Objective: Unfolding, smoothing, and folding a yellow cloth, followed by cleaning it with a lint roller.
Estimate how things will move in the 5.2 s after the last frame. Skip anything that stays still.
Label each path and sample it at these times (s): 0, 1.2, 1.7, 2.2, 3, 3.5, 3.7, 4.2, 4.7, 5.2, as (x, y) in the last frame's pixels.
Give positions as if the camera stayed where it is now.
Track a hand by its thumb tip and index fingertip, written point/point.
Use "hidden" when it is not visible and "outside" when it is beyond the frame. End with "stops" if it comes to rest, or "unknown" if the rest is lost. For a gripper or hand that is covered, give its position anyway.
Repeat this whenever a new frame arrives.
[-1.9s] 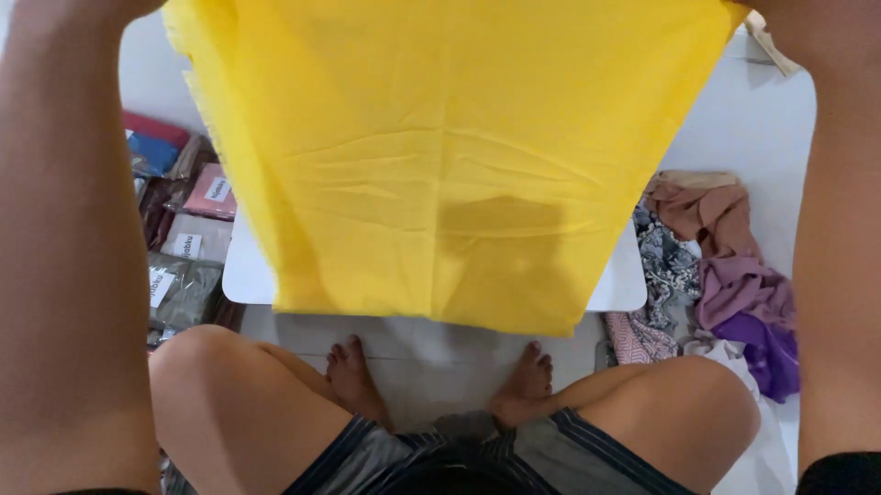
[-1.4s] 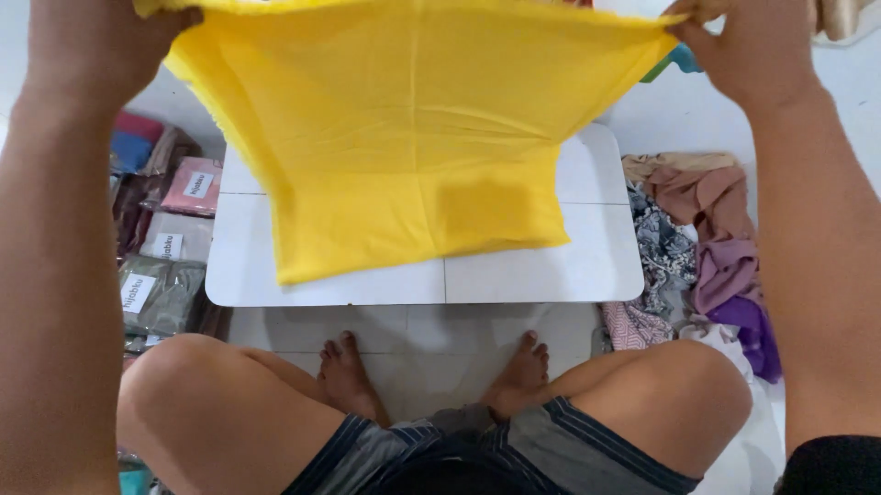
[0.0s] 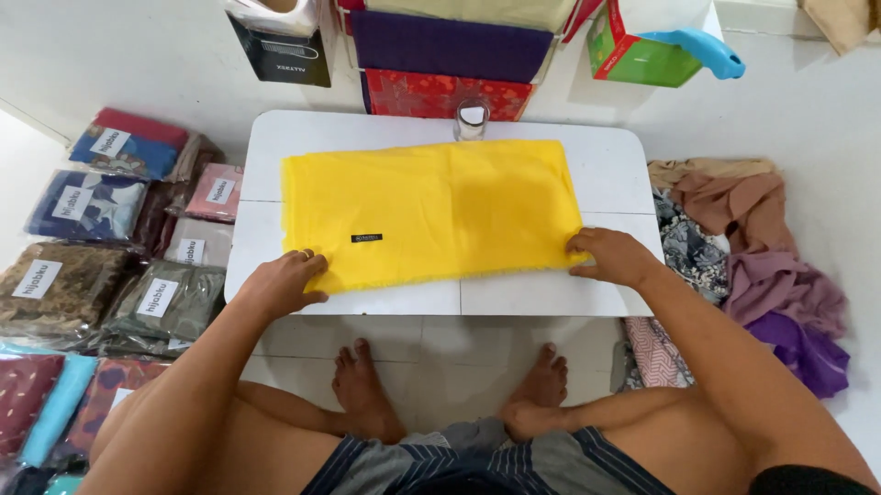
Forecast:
yellow cloth: (434, 214) (445, 246) stops
left hand: (315, 295)/(322, 270) (311, 186)/(311, 177) (362, 209)/(366, 194) (337, 217)/(349, 186) (342, 200)/(346, 182) (329, 174)/(330, 178) (342, 178)/(338, 171) (331, 160)/(331, 165) (330, 164)/(329, 170) (327, 174)/(328, 175)
right hand: (573, 268)/(571, 253) (589, 191)/(589, 189) (535, 191)/(542, 188) (548, 188)/(547, 184) (544, 195)/(547, 189) (546, 192)/(545, 187) (544, 190)/(545, 188) (544, 192)/(546, 189) (543, 196)/(546, 192) (547, 190)/(550, 190)

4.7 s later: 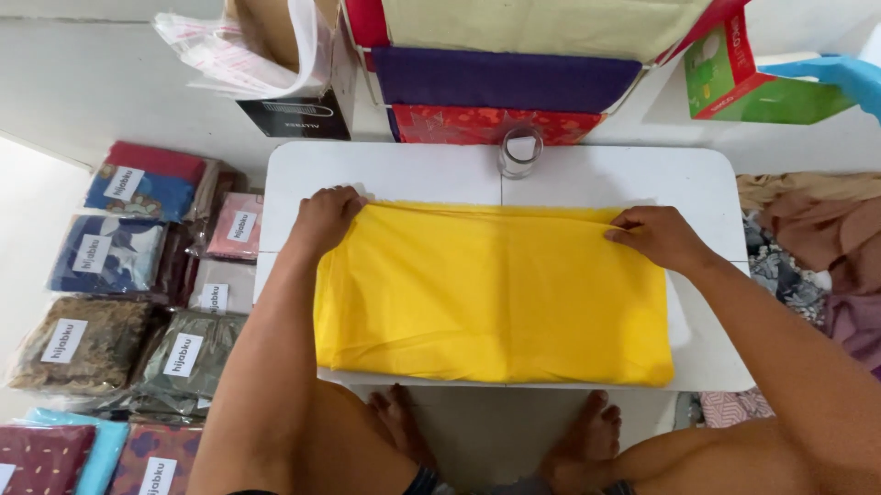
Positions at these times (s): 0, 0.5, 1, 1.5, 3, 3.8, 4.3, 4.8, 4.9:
blue-handled lint roller: (823, 69) (823, 69) (823, 69) (823, 69) (854, 52) (667, 328) (661, 228) (638, 224) (622, 226)
left hand: (357, 200)/(357, 205) (354, 213)/(356, 212) (358, 207)/(347, 205) (417, 284)/(409, 230) (353, 335)/(340, 273) (407, 318)/(421, 268) (410, 328)/(420, 264) (406, 311)/(409, 258) (409, 310)/(412, 259)
right hand: (611, 237)/(613, 228) (616, 229)/(618, 226) (627, 224)/(626, 212) (584, 272)/(600, 219) (874, 76)/outside (693, 360)/(699, 327) (683, 256)/(685, 227) (671, 252)/(666, 222) (653, 265)/(644, 228)

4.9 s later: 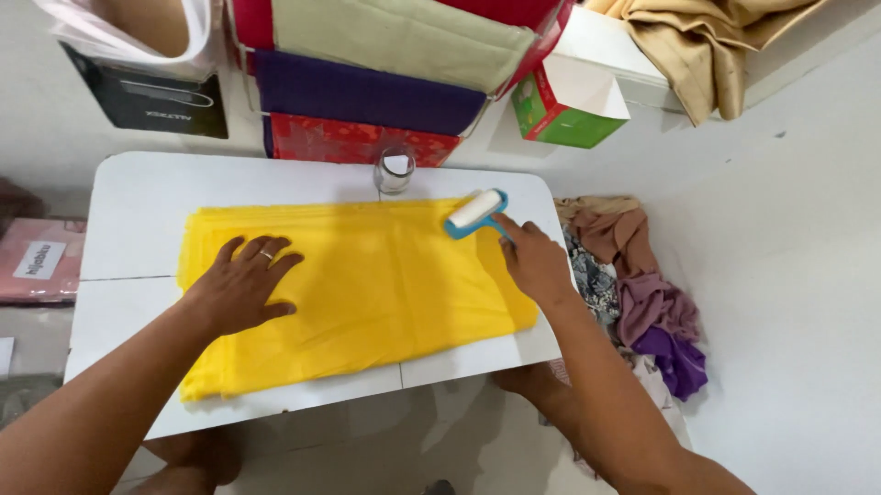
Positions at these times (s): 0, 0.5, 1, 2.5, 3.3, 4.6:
blue-handled lint roller: (480, 216) (437, 231) (549, 280) (362, 302) stops
left hand: (293, 309)/(294, 258) (272, 330)/(264, 255) (280, 335)/(279, 256) (247, 353)/(243, 291) (264, 346)/(266, 286) (271, 342)/(272, 289)
right hand: (506, 243)/(496, 216) (465, 259)/(451, 228) (581, 305)/(565, 278) (455, 313)/(475, 294) (475, 322)/(526, 291) (429, 315)/(457, 284)

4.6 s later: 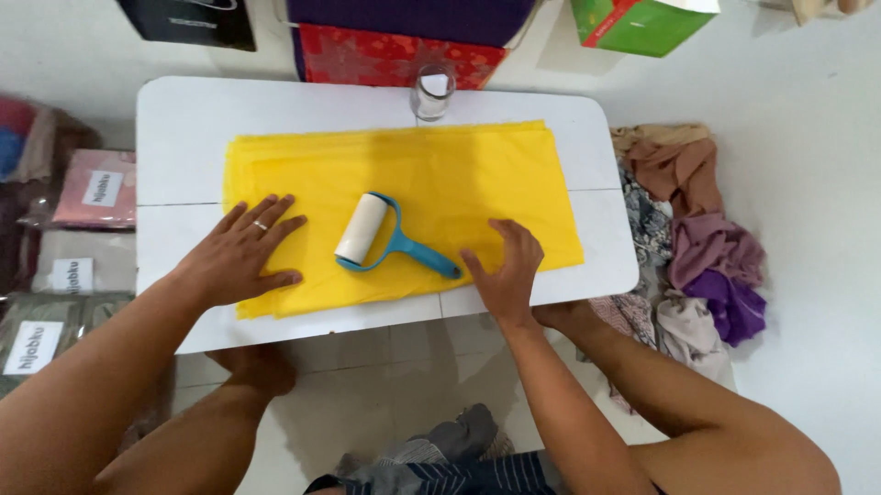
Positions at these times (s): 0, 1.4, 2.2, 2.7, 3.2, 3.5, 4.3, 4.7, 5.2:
blue-handled lint roller: (388, 237) (445, 253) (482, 230) (486, 190) (284, 192) (280, 193) (358, 171) (268, 160) (528, 149)
left hand: (300, 275)/(298, 222) (257, 270)/(267, 205) (271, 229)/(279, 177) (243, 247)/(255, 210) (198, 211)/(211, 181) (212, 196)/(228, 178) (270, 240)/(242, 147) (257, 243)/(229, 145) (256, 253)/(233, 153)
right hand: (459, 251)/(490, 219) (472, 258)/(455, 243) (513, 235)/(501, 221) (512, 184)/(495, 172) (310, 190)/(291, 173) (316, 194)/(298, 174) (385, 165)/(371, 150) (299, 154)/(273, 138) (555, 140)/(534, 130)

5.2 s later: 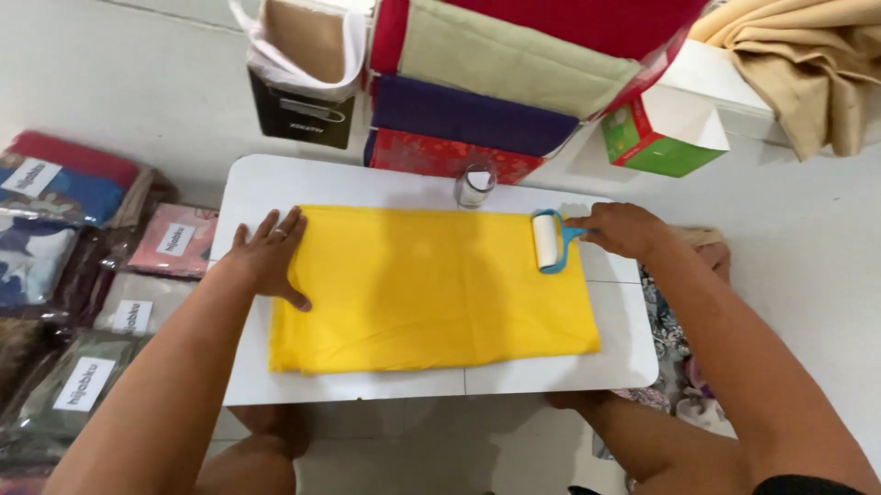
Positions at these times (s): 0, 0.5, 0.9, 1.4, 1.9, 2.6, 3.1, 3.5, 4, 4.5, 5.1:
blue-handled lint roller: (557, 239) (572, 242) (516, 236) (355, 234) (410, 240) (540, 258) (319, 290) (408, 291) (607, 301) (550, 306) (314, 325)
left hand: (309, 310)/(303, 221) (303, 308)/(300, 223) (310, 307)/(303, 220) (296, 286)/(286, 213) (319, 302)/(318, 247) (310, 320)/(321, 236) (282, 270)/(311, 224) (337, 324)/(341, 248) (330, 344)/(341, 254) (320, 312)/(330, 250) (303, 269)/(320, 244)
right hand: (583, 234)/(564, 223) (597, 243)/(581, 226) (542, 238)/(527, 223) (383, 232)/(364, 214) (441, 246)/(423, 227) (566, 258)/(551, 244) (350, 296)/(332, 276) (439, 298)/(419, 277) (634, 305)/(619, 292) (576, 311)/(560, 297) (347, 335)/(328, 311)

